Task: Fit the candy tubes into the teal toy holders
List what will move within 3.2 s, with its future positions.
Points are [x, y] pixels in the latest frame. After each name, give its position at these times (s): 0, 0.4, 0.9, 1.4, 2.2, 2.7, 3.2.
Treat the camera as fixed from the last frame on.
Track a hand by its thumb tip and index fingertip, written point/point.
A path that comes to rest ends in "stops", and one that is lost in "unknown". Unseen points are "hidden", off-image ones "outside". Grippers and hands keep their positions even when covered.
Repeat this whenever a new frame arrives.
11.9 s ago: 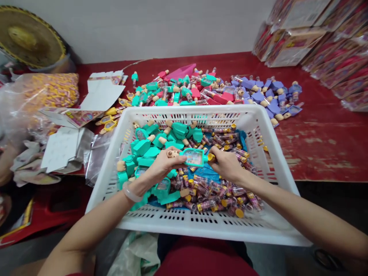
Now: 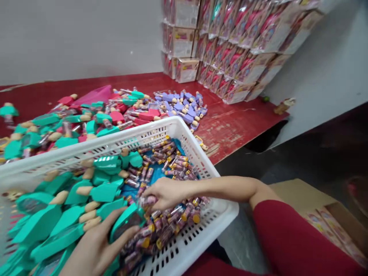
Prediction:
teal toy holder: [127, 222] [135, 219] [139, 199] hidden hidden hidden hidden
candy tube with yellow cap: [149, 202] [159, 205] [153, 177] hidden hidden hidden hidden
teal toy holder: hidden hidden hidden hidden [128, 193] [142, 210] [148, 215]
candy tube with yellow cap: hidden hidden hidden hidden [151, 181] [166, 193] [169, 202]
left hand: [138, 222]/[136, 204] [144, 228]/[143, 218] [137, 206]/[136, 191] [131, 157]/[122, 153] [126, 213]/[128, 191] [144, 223]/[136, 216] [149, 227]/[149, 212]
right hand: [153, 211]/[151, 205] [158, 210]/[148, 205] [149, 186]/[154, 184] [156, 151]/[160, 157] [151, 190]/[143, 179] [164, 194]/[165, 193] [169, 208]/[171, 206]

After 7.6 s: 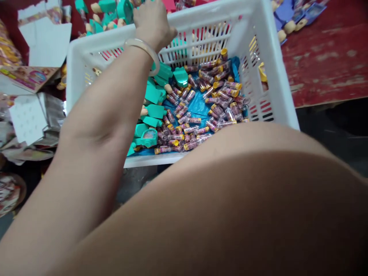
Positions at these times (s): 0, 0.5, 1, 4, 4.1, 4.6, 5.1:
teal toy holder: hidden hidden hidden hidden hidden [170, 99] [172, 111]
candy tube with yellow cap: hidden hidden hidden [208, 62] [201, 69] [194, 100] hidden
left hand: [181, 33]/[160, 14] [175, 31]/[157, 18] [155, 49]/[151, 33] [161, 94]/[158, 92] [158, 105]/[156, 93] [175, 105]/[175, 102] [179, 109]/[175, 117]

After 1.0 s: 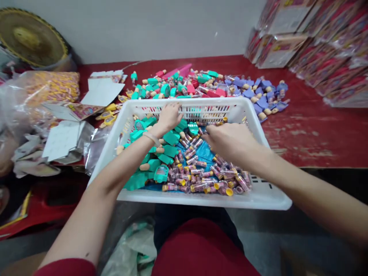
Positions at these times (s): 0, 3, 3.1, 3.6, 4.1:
teal toy holder: hidden hidden hidden [189, 150] [190, 159]
candy tube with yellow cap: hidden [215, 128] [211, 131] [204, 150] hidden
left hand: [182, 115]/[181, 106] [180, 142]/[177, 139] [175, 148]/[175, 138] [194, 156]/[191, 151] [197, 159]/[191, 163]
right hand: [205, 138]/[209, 138] [212, 132]/[210, 127] [209, 135]/[207, 132] [203, 151]/[202, 151] [205, 155]/[204, 157]

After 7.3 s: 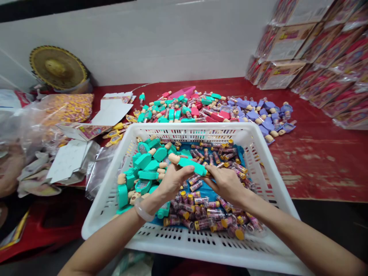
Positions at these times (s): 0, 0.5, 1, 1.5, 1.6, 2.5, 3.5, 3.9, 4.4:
teal toy holder: [191, 166] [198, 163] [198, 170] [193, 176] [193, 176] [198, 190] [196, 189] [202, 188] [201, 185]
candy tube with yellow cap: [210, 174] [215, 167] [215, 169] [211, 173] [211, 174] [213, 188] [211, 187] [214, 189] [213, 185]
left hand: [193, 166]/[191, 161] [191, 166]/[191, 159] [192, 182]/[197, 168] [197, 184]/[196, 168] [198, 183]/[195, 172] [206, 193]/[197, 195] [203, 197]/[200, 191] [200, 193]/[204, 185] [197, 186]/[202, 178]
right hand: [203, 177]/[204, 169] [210, 169]/[209, 163] [212, 169]/[209, 164] [209, 174]/[205, 169] [209, 175]/[204, 170] [213, 184]/[213, 188] [214, 185]/[214, 186] [212, 197]/[216, 198] [210, 193]/[215, 195]

